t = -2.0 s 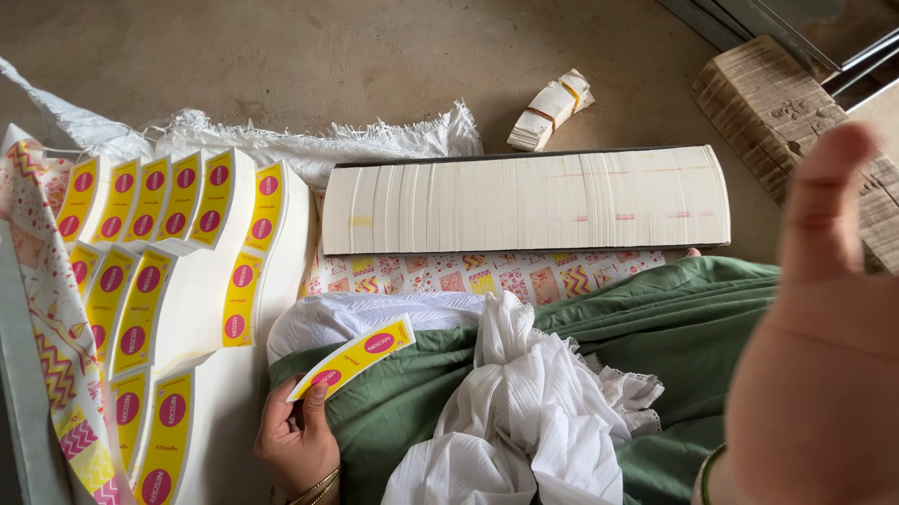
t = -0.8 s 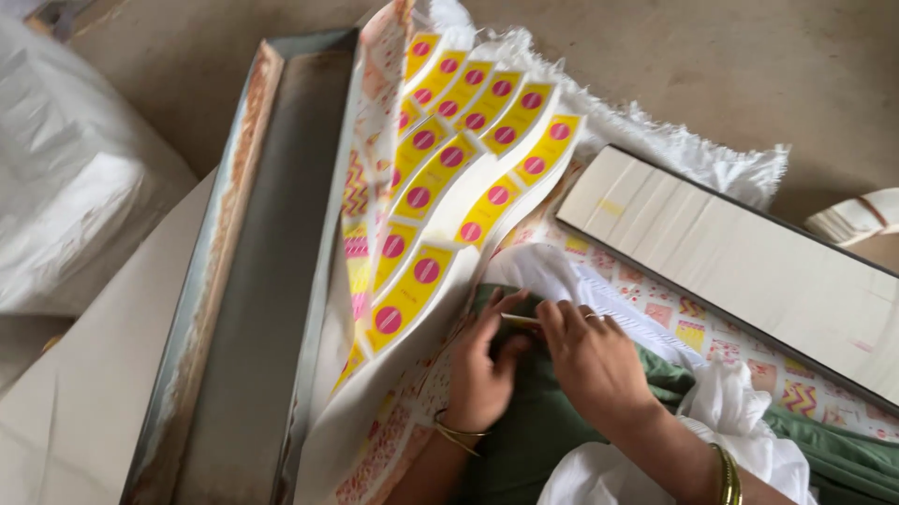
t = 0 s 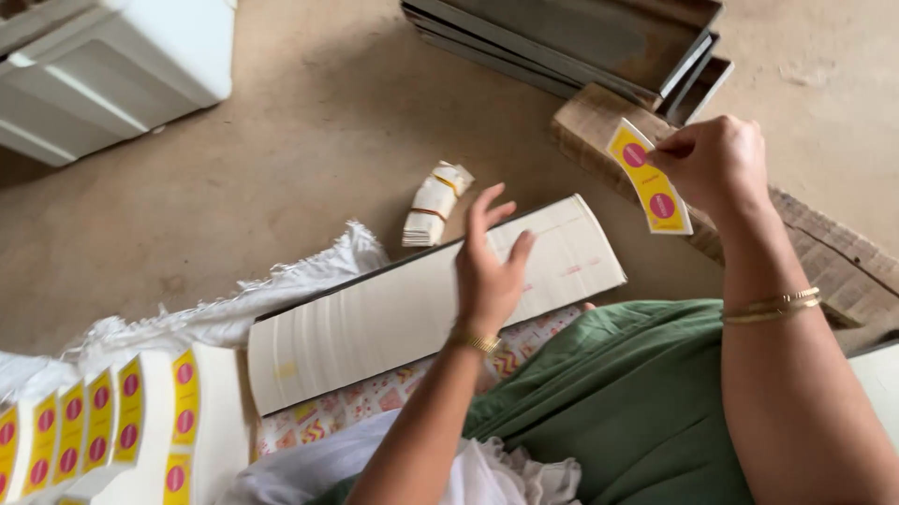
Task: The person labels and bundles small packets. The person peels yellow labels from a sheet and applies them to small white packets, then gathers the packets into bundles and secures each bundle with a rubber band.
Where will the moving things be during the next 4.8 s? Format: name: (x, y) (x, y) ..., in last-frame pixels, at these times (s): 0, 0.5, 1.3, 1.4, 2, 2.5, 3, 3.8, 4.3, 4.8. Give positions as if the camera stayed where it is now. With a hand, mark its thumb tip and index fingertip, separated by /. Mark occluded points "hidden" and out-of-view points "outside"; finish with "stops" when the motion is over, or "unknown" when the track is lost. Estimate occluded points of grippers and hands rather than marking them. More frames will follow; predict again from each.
yellow curved paper labels with pink circles: (649, 178) (608, 190) (602, 210) (603, 209) (603, 204) (602, 194) (607, 197) (597, 204) stops
left hand: (532, 234)/(496, 188) (608, 190)/(557, 133) (602, 188)/(546, 128) (602, 187)/(546, 128) (598, 179)/(549, 123) (597, 185)/(550, 122) (601, 186)/(548, 123) (600, 186)/(546, 127) (588, 194)/(545, 127) (593, 197)/(552, 130)
right hand: (635, 162)/(651, 154) (602, 170)/(610, 163) (586, 184)/(591, 183) (583, 183)/(590, 183) (588, 182)/(593, 179) (612, 224)/(611, 218) (600, 178)/(613, 195) (579, 176)/(582, 169) (607, 221)/(617, 211) (608, 225)/(619, 218)

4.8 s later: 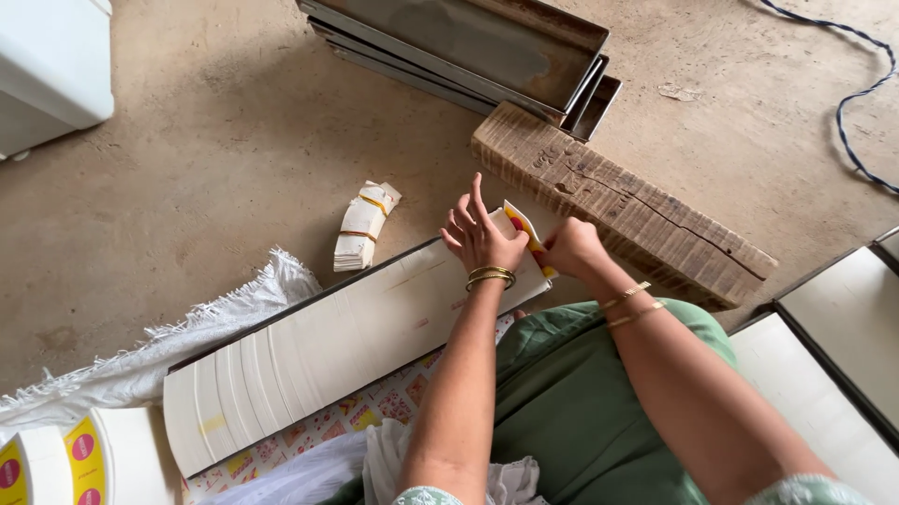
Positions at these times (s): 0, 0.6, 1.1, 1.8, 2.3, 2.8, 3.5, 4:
right hand: (537, 257)/(546, 249) (551, 269)/(551, 262) (548, 271)/(550, 264) (513, 216)/(518, 211) (509, 221)/(511, 215) (519, 226)/(526, 224) (531, 250)/(538, 245) (528, 244)/(533, 240)

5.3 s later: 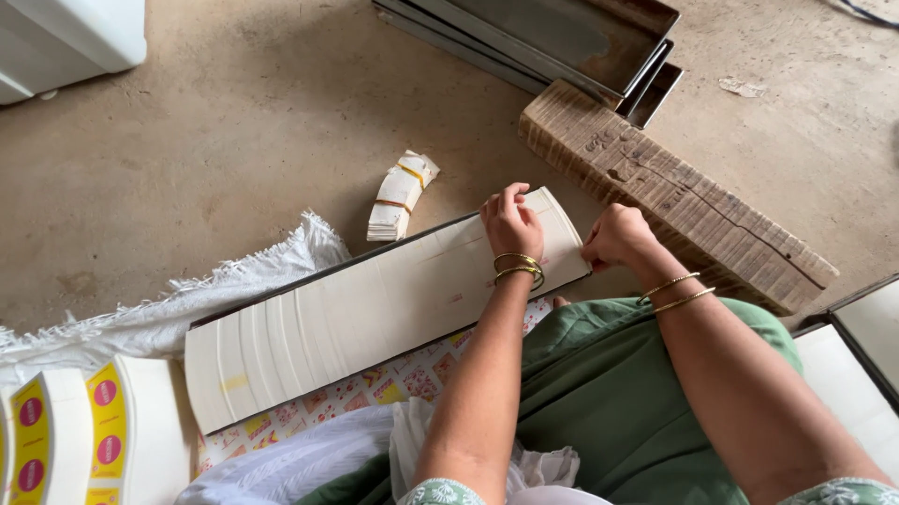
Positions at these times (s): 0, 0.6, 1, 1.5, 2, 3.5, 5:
rubber-banded bundle of red and white papers: (399, 195) (423, 188) (526, 87) (607, 163) (616, 138) outside outside
left hand: (521, 207)/(525, 186) (449, 198)/(419, 151) (542, 135)/(525, 96) (611, 188)/(615, 140) (618, 197)/(621, 150) outside outside
right hand: (585, 257)/(590, 256) (581, 174)/(589, 189) (663, 73)/(651, 79) (692, 82)/(680, 85) (736, 76)/(720, 78) outside/(448, 482) outside

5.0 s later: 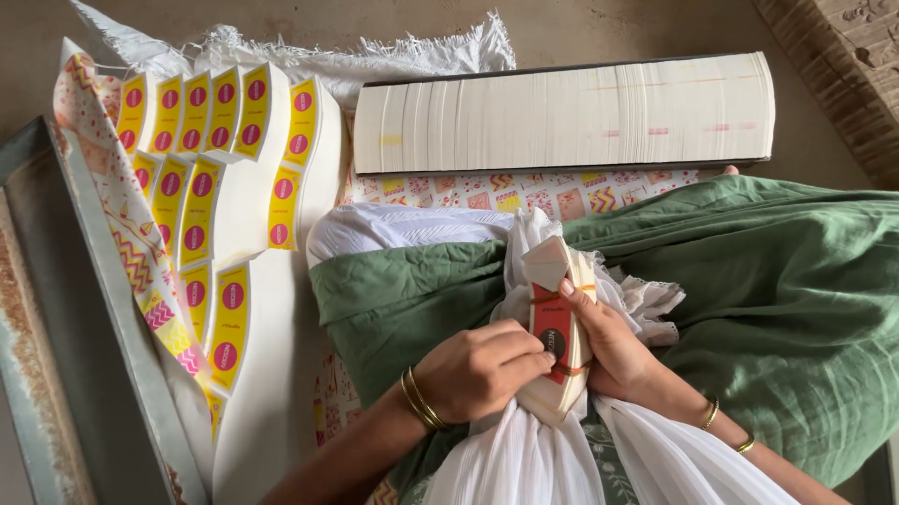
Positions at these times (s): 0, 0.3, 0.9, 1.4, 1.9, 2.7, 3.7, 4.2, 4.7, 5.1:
rubber-banded bundle of red and white papers: (558, 330) (570, 321) (574, 309) (568, 309) (568, 308) (571, 318) (559, 332) (554, 333) (598, 296) (615, 349)
left hand: (529, 374)/(547, 361) (553, 332)/(547, 327) (553, 374)/(523, 326) (556, 364)/(535, 327) (540, 351)/(543, 324) (539, 383)/(535, 369) (505, 382)/(492, 373) (500, 389)/(488, 381) (540, 252)/(538, 198) (575, 282)/(611, 265)
right hand: (573, 282)/(543, 300) (589, 268)/(551, 282) (597, 276)/(567, 273) (592, 271)/(558, 277) (590, 270)/(558, 278) (611, 274)/(556, 286) (580, 282)/(551, 285) (581, 279)/(543, 288) (595, 282)/(574, 268) (613, 338)/(590, 332)

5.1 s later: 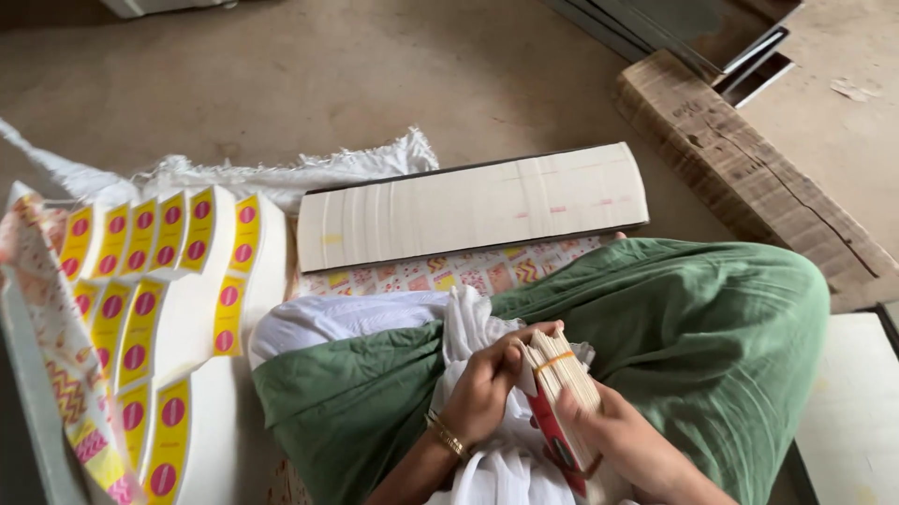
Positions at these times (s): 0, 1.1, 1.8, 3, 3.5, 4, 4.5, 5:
rubber-banded bundle of red and white papers: (565, 407) (542, 381) (558, 373) (182, 110) (326, 198) (343, 124) (400, 172) (453, 144)
left hand: (519, 347)/(549, 329) (520, 340)/(527, 329) (559, 424)/(559, 388) (232, 129)/(140, 118) (339, 200)/(321, 163) (358, 134)/(328, 96) (413, 167)/(397, 127) (474, 173)/(457, 127)
right hand: (562, 396)/(545, 394) (545, 357)/(522, 364) (595, 331)/(532, 348) unknown

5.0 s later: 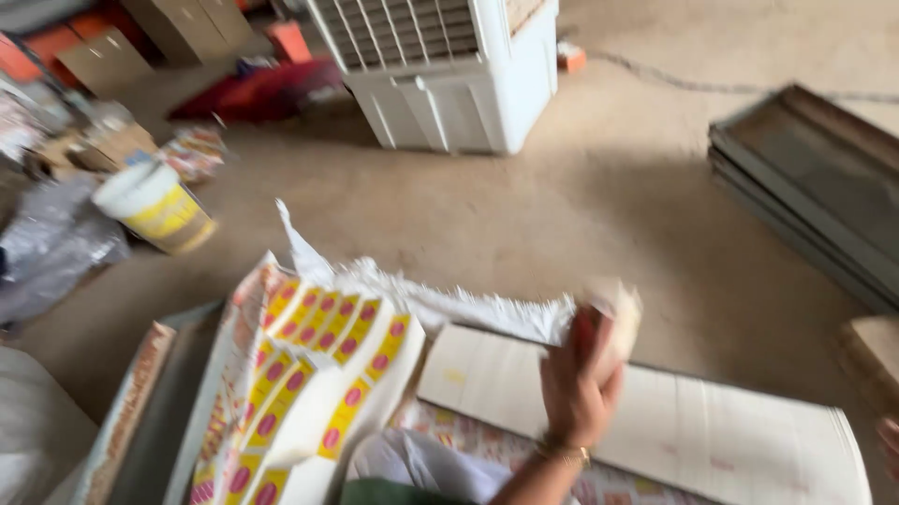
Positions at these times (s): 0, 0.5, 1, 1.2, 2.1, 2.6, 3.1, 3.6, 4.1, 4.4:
rubber-banded bundle of red and white papers: (604, 334) (645, 372) (676, 314) (698, 370) (855, 392) (839, 406) (817, 331) (847, 432) (630, 307) (616, 309)
left hand: (619, 369)/(614, 322) (667, 383)/(671, 334) (707, 367)/(699, 315) (724, 391)/(722, 335) (898, 423)/outside (862, 433)/(885, 389) (857, 391)/(870, 350) (840, 452)/(857, 412) (630, 346)/(639, 320) (429, 335)/(408, 329)

